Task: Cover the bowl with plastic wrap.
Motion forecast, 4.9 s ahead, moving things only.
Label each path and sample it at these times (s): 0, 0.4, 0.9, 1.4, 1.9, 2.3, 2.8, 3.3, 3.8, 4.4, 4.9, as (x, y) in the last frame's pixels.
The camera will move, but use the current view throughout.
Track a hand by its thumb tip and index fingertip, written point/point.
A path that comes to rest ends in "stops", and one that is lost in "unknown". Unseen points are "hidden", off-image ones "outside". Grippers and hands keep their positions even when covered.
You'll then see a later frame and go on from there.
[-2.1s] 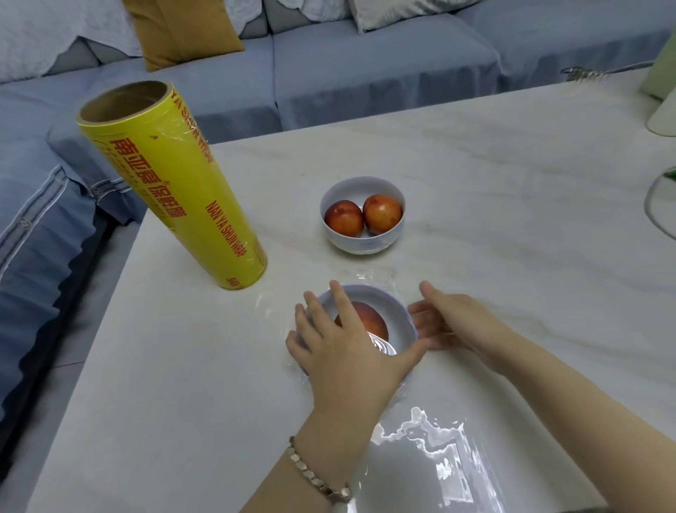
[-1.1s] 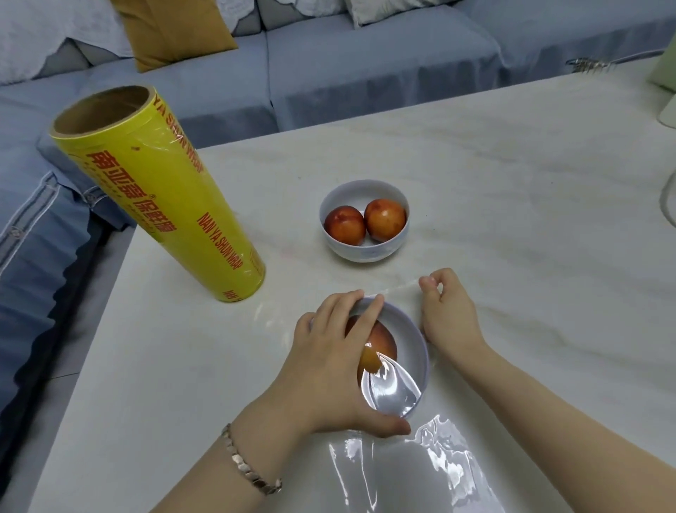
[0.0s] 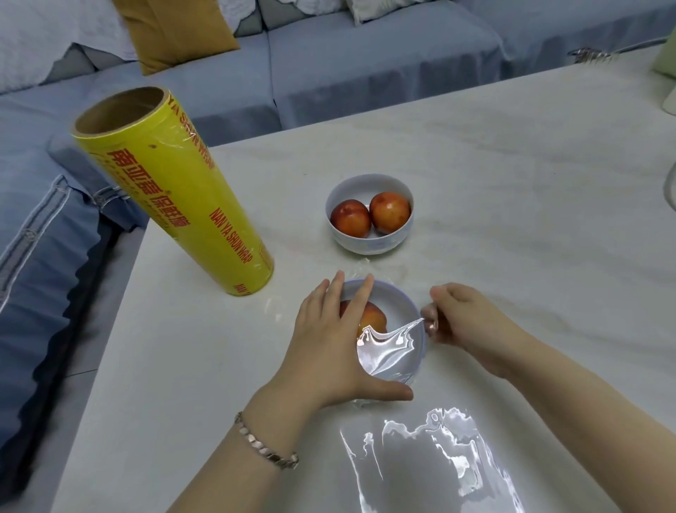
pale blue bowl with one large nectarine: (370, 334) (370, 334) (371, 332) (362, 334) (366, 334) (366, 332) (372, 329) (361, 337) (364, 334) (362, 335) (360, 355)
clear plastic wrap sheet: (379, 337) (378, 336) (379, 332) (369, 333) (374, 336) (376, 333) (379, 332) (368, 341) (373, 337) (371, 337) (372, 349)
left hand: (409, 390)/(372, 266) (408, 388)/(370, 265) (409, 385)/(366, 265) (431, 353)/(327, 276) (408, 392)/(374, 265) (408, 383)/(364, 265) (426, 357)/(350, 265) (404, 385)/(355, 258) (406, 380)/(365, 265) (407, 360)/(357, 261) (320, 283)/(333, 306)
right hand: (427, 287)/(428, 305) (392, 282)/(428, 306) (422, 273)/(442, 306) (426, 292)/(411, 322) (420, 283)/(416, 298) (436, 275)/(430, 287) (432, 271)/(428, 288) (409, 307)/(416, 330) (439, 261)/(432, 281) (440, 277)/(441, 295) (402, 336)/(397, 344)

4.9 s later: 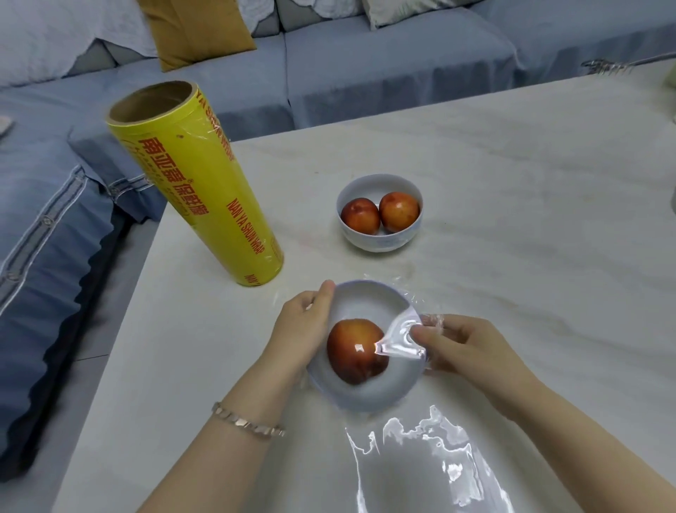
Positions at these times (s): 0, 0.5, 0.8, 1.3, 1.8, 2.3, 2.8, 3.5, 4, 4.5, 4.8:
pale blue bowl with one large nectarine: (365, 346) (383, 383) (385, 384) (386, 383) (379, 384) (378, 391) (369, 384) (403, 366) (390, 376) (399, 376) (399, 373)
clear plastic wrap sheet: (377, 341) (390, 375) (393, 376) (393, 374) (383, 374) (385, 384) (371, 379) (406, 362) (394, 370) (405, 368) (404, 366)
left hand: (329, 275)/(340, 298) (362, 311)/(360, 319) (369, 317)/(365, 319) (374, 312)/(369, 317) (355, 330)/(362, 317) (351, 349)/(359, 329) (334, 335)/(345, 317) (331, 308)/(356, 312) (390, 323)/(390, 307) (410, 335)/(414, 312) (403, 335)/(410, 311)
right hand: (407, 329)/(402, 337) (415, 334)/(427, 343) (411, 304)/(428, 329) (409, 300)/(417, 315) (382, 283)/(384, 294) (414, 291)/(419, 312) (370, 357)/(367, 319) (440, 348)/(433, 344) (415, 349)/(410, 317) (421, 280)/(431, 297) (410, 301)/(427, 319)

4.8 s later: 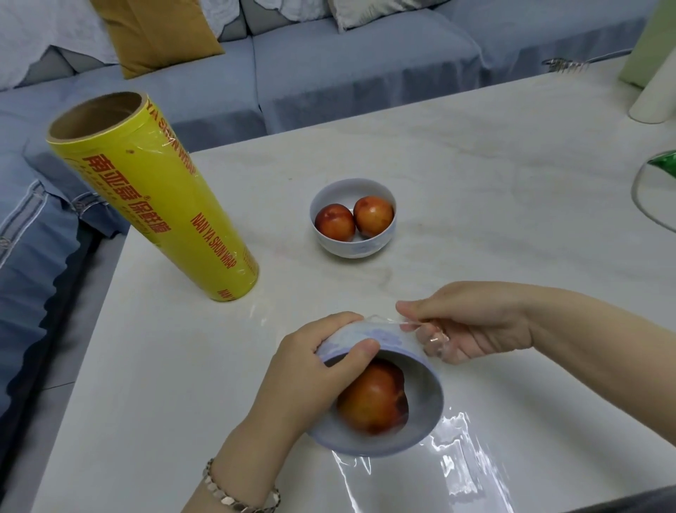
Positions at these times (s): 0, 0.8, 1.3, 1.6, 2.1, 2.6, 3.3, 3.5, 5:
pale blue bowl with one large nectarine: (376, 388) (378, 387) (375, 390) (376, 392) (373, 393) (372, 393) (393, 397) (389, 402) (396, 403)
clear plastic wrap sheet: (382, 379) (382, 378) (377, 385) (378, 388) (375, 390) (373, 391) (395, 394) (392, 397) (398, 396)
left hand: (379, 348)/(385, 321) (380, 348)/(383, 319) (374, 354)/(374, 321) (372, 353)/(389, 321) (371, 351)/(381, 327) (366, 353)/(380, 323) (360, 329)/(377, 321) (363, 325)/(377, 332) (376, 334)/(381, 352)
right hand: (386, 309)/(404, 327) (370, 303)/(375, 304) (357, 313)/(359, 325) (356, 310)/(368, 330) (395, 343)/(377, 347) (358, 362)/(350, 336) (426, 348)/(397, 338) (407, 349)/(400, 329) (378, 310)/(382, 320)

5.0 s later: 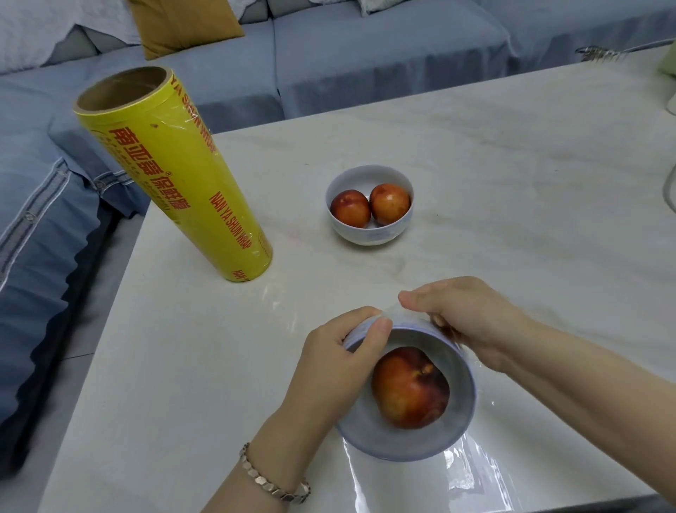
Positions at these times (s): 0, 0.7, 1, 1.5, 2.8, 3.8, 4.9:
pale blue bowl with one large nectarine: (406, 388) (409, 389) (405, 389) (383, 385) (382, 389) (404, 378) (401, 389)
clear plastic wrap sheet: (408, 382) (410, 386) (406, 386) (386, 381) (385, 385) (406, 375) (409, 381)
left hand: (389, 319)/(392, 339) (395, 325)/(401, 316) (389, 325)/(395, 316) (350, 308)/(363, 315) (349, 297)/(380, 313) (327, 307)/(365, 312) (381, 304)/(400, 301)
right hand: (391, 297)/(394, 308) (408, 302)/(384, 323) (403, 289)/(380, 324) (398, 310)/(395, 316) (400, 303)/(384, 318) (438, 311)/(411, 308) (416, 306)/(445, 316)

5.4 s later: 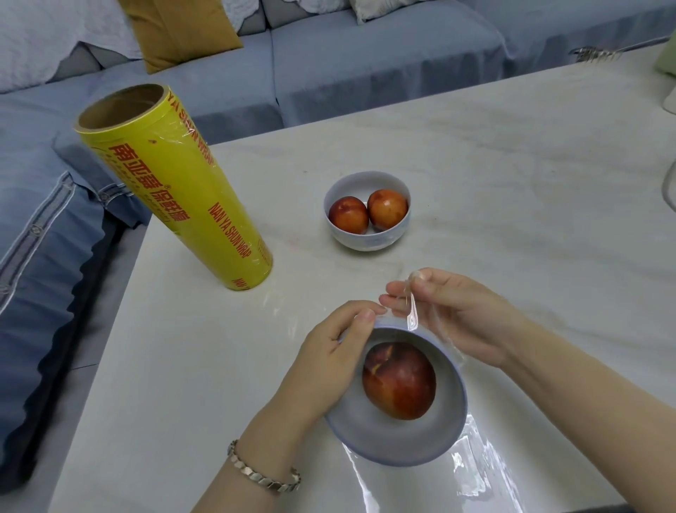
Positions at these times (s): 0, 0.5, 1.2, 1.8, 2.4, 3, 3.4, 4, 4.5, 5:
clear plastic wrap sheet: (400, 383) (397, 387) (399, 387) (397, 392) (399, 385) (403, 382) (407, 388) (399, 388) (401, 398) (402, 398)
left hand: (370, 307)/(393, 310) (366, 310)/(396, 311) (372, 306)/(395, 316) (366, 312)/(389, 318) (370, 311)/(385, 304) (370, 305)/(388, 326) (383, 312)/(399, 340) (376, 319)/(391, 329) (377, 341)/(381, 327) (380, 332)/(385, 331)
right hand: (403, 284)/(409, 292) (374, 304)/(379, 313) (429, 312)/(416, 314) (389, 317)/(387, 359) (442, 342)/(408, 343) (418, 290)/(424, 308) (426, 300)/(441, 317) (386, 302)/(391, 300) (378, 317)/(394, 337) (408, 344)/(395, 334)

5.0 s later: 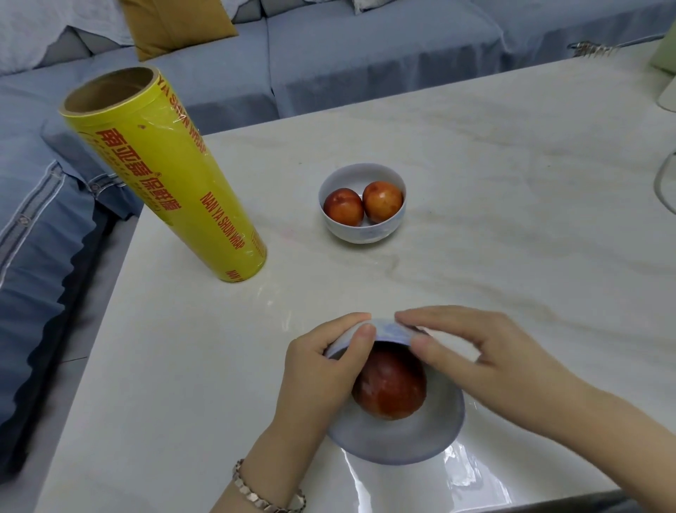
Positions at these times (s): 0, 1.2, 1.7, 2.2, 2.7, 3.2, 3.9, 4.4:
pale blue bowl with one large nectarine: (393, 391) (366, 384) (374, 390) (386, 399) (384, 397) (387, 398) (387, 397) (381, 394)
clear plastic wrap sheet: (394, 388) (368, 380) (377, 385) (390, 391) (386, 390) (391, 393) (388, 394) (382, 392)
left hand: (373, 324)/(378, 322) (323, 292)/(356, 307) (348, 311)/(359, 318) (368, 326)/(377, 323) (369, 334)/(369, 312) (374, 334)/(379, 323) (376, 325)/(349, 288) (358, 322)/(375, 316)
right hand: (401, 334)/(388, 324) (403, 329)/(381, 324) (393, 321)/(395, 338) (388, 304)/(411, 318) (359, 290)/(366, 307) (374, 311)/(391, 322) (370, 287)/(347, 327) (394, 298)/(360, 328)

